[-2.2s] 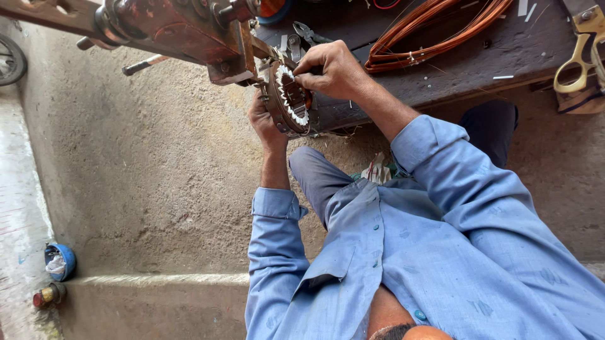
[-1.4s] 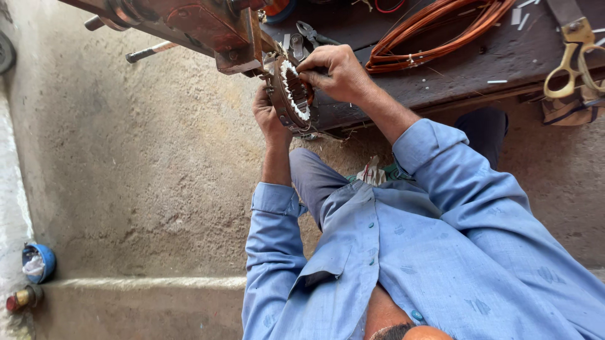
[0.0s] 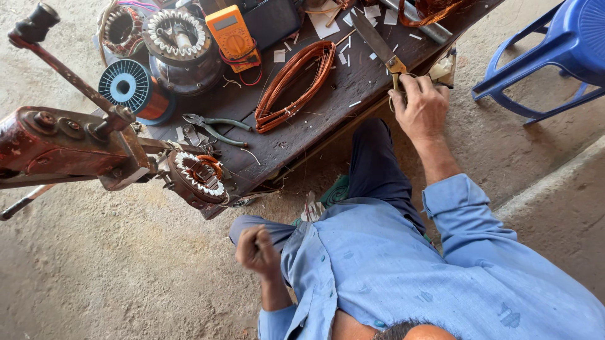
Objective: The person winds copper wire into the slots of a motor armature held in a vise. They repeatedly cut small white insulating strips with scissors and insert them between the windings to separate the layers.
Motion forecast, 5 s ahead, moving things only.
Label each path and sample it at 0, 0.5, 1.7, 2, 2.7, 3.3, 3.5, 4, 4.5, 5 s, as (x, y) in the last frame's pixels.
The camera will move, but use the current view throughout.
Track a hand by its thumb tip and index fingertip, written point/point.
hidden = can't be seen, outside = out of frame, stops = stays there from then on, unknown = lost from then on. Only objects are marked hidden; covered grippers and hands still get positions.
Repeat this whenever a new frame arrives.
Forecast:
large brass-handled scissors: (393, 64) (413, 84) (411, 89) (412, 95) (412, 97) (377, 135) (377, 140) (374, 134) (380, 140) (378, 133)
white insulating paper piece: (370, 18) (370, 18) (370, 18) (364, 33) (351, 65) (357, 85) (355, 100) (355, 88) (359, 85) (365, 87)
left hand: (261, 229)/(264, 229) (355, 110)/(347, 94) (362, 22)/(359, 3) (368, 25)/(365, 17) (355, 70)/(348, 53) (356, 87)/(353, 78) (355, 103)/(349, 88) (359, 85)/(353, 69) (357, 91)/(352, 79) (359, 93)/(356, 82)
right hand: (391, 93)/(403, 79) (413, 110)/(423, 100) (411, 117)/(420, 108) (409, 122)/(419, 113) (408, 127)/(423, 118) (384, 165)/(373, 163) (380, 169)/(373, 166) (383, 158)/(376, 158) (383, 169)/(375, 165) (370, 163)/(374, 164)

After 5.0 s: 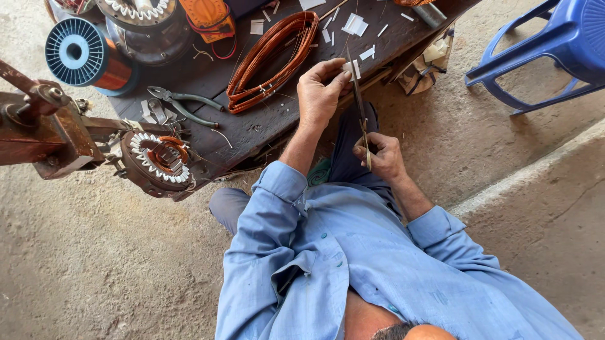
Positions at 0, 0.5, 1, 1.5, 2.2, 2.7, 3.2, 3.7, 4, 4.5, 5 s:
white insulating paper piece: (351, 70) (347, 68) (345, 67) (341, 65) (342, 72) (343, 71) (345, 72) (347, 71) (345, 71) (341, 70) (327, 47)
left hand: (347, 74)/(345, 61) (343, 72)/(341, 60) (343, 71)/(340, 60) (337, 68)/(333, 46) (336, 74)/(322, 40) (336, 73)/(322, 42) (343, 73)/(343, 56) (343, 70)/(338, 66) (342, 70)/(337, 69) (339, 70)/(334, 63) (332, 27)/(333, 27)
right hand: (352, 149)/(357, 149) (349, 146)/(356, 150) (349, 143)/(356, 152) (368, 145)/(365, 149) (364, 146)/(367, 152) (363, 145)/(365, 152) (363, 147)/(361, 153) (358, 148)/(355, 154) (355, 147)/(350, 153) (350, 146)/(350, 154) (361, 142)/(355, 150)

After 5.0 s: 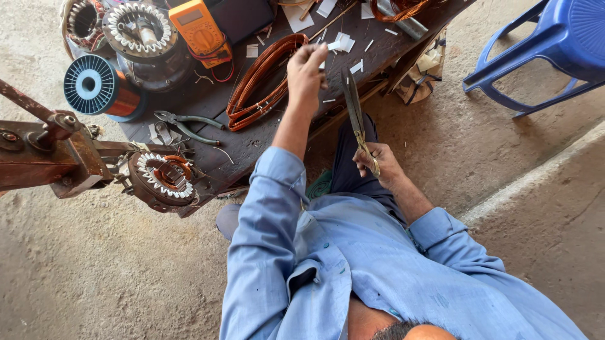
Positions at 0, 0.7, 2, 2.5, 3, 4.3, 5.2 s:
white insulating paper piece: (321, 65) hidden hidden hidden hidden (333, 92) hidden
small white insulating strip: hidden (332, 54) (341, 77) stops
left hand: (325, 47)/(327, 47) (329, 55)/(326, 53) (338, 77)/(339, 71) (339, 78)/(340, 73) (341, 78)/(340, 79) (342, 71)/(339, 70) (343, 77)/(343, 71)

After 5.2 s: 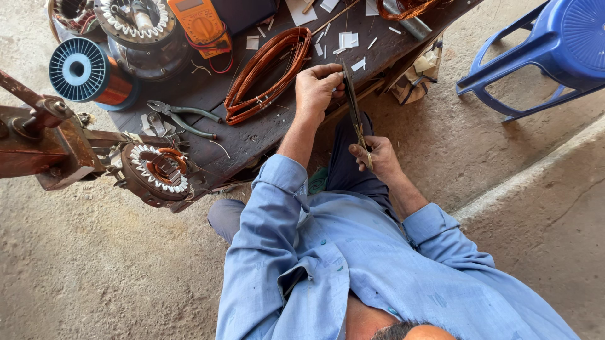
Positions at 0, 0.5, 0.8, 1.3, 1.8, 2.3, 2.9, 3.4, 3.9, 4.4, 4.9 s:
large brass-handled scissors: (358, 127) (368, 102) (371, 58) (344, 58) stops
small white insulating strip: (342, 74) (329, 80) (306, 147) (278, 172) (269, 192) (258, 200) (247, 203) (242, 203) (230, 201) (226, 206) (187, 149)
left hand: (341, 74)/(341, 68) (327, 83)/(327, 70) (299, 151)/(302, 140) (274, 176)/(265, 162) (269, 196)/(271, 185) (258, 204)/(254, 197) (250, 205)/(247, 197) (242, 207)/(236, 200) (233, 207)/(224, 201) (229, 210)/(221, 206) (173, 185)/(170, 178)
right hand: (352, 148)/(358, 156) (359, 127)/(379, 127) (361, 87)/(388, 86) (299, 165)/(292, 145) (270, 189)/(264, 187) (265, 207)/(256, 195) (252, 207)/(244, 199) (254, 204)/(240, 198) (236, 202)/(227, 195) (234, 205)/(227, 199) (193, 149)/(192, 144)

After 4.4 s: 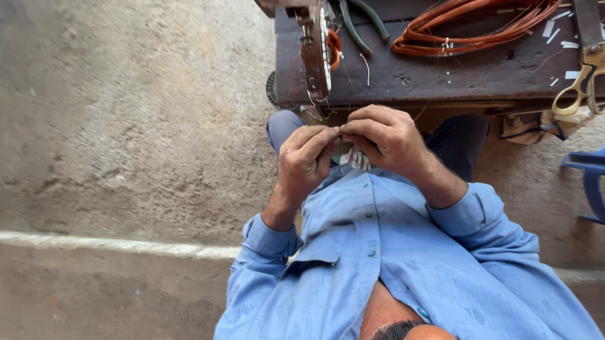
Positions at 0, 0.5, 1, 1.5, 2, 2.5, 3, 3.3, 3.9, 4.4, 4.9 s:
small white insulating strip: (338, 131) (335, 50) (325, 43) (322, 42) (316, 37) (308, 34) (308, 33) (309, 34) (313, 43) (314, 49) hidden
left hand: (337, 137)/(336, 129) (284, 77)/(283, 68) (285, 59)/(286, 45) (287, 60)/(287, 47) (282, 58)/(284, 47) (277, 52)/(281, 51) (289, 53)/(285, 49) (295, 55)/(288, 50) (295, 62)/(283, 66) (298, 69)/(286, 58) (268, 45)/(271, 46)
right hand: (345, 135)/(346, 126) (339, 53)/(344, 48) (327, 49)/(333, 44) (324, 49)/(329, 44) (323, 42)/(322, 36) (315, 39)/(319, 36) (312, 40)/(318, 35) (315, 41)/(319, 37) (315, 51)/(321, 46) (320, 53)/(327, 50) (329, 32)/(333, 25)

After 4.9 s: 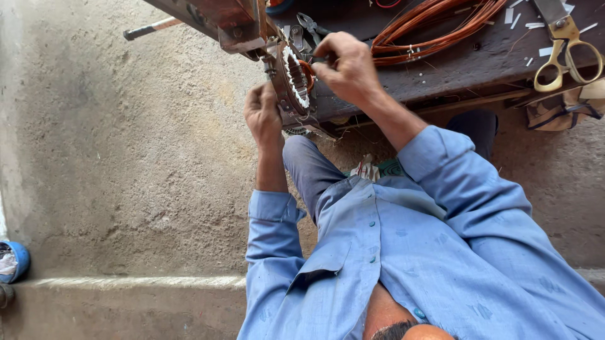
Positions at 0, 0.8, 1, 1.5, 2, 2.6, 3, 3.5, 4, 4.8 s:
small white insulating strip: hidden hidden hidden (351, 162) (348, 161) (352, 160) (349, 160) (349, 160) (348, 164) (313, 86)
left hand: (268, 85)/(271, 85) (322, 155)/(327, 127) (338, 154)/(348, 149) (348, 167)/(347, 159) (346, 165)/(343, 161) (353, 167)/(351, 153) (345, 164)/(344, 158) (345, 163)/(345, 153) (351, 170)/(344, 163) (316, 127)/(292, 98)
right hand: (316, 64)/(317, 58) (332, 163)/(334, 152) (347, 163)/(349, 154) (354, 164)/(353, 156) (353, 165)/(351, 153) (359, 165)/(355, 154) (357, 168)/(354, 158) (358, 168)/(357, 157) (353, 168)/(352, 159) (316, 86)/(318, 79)

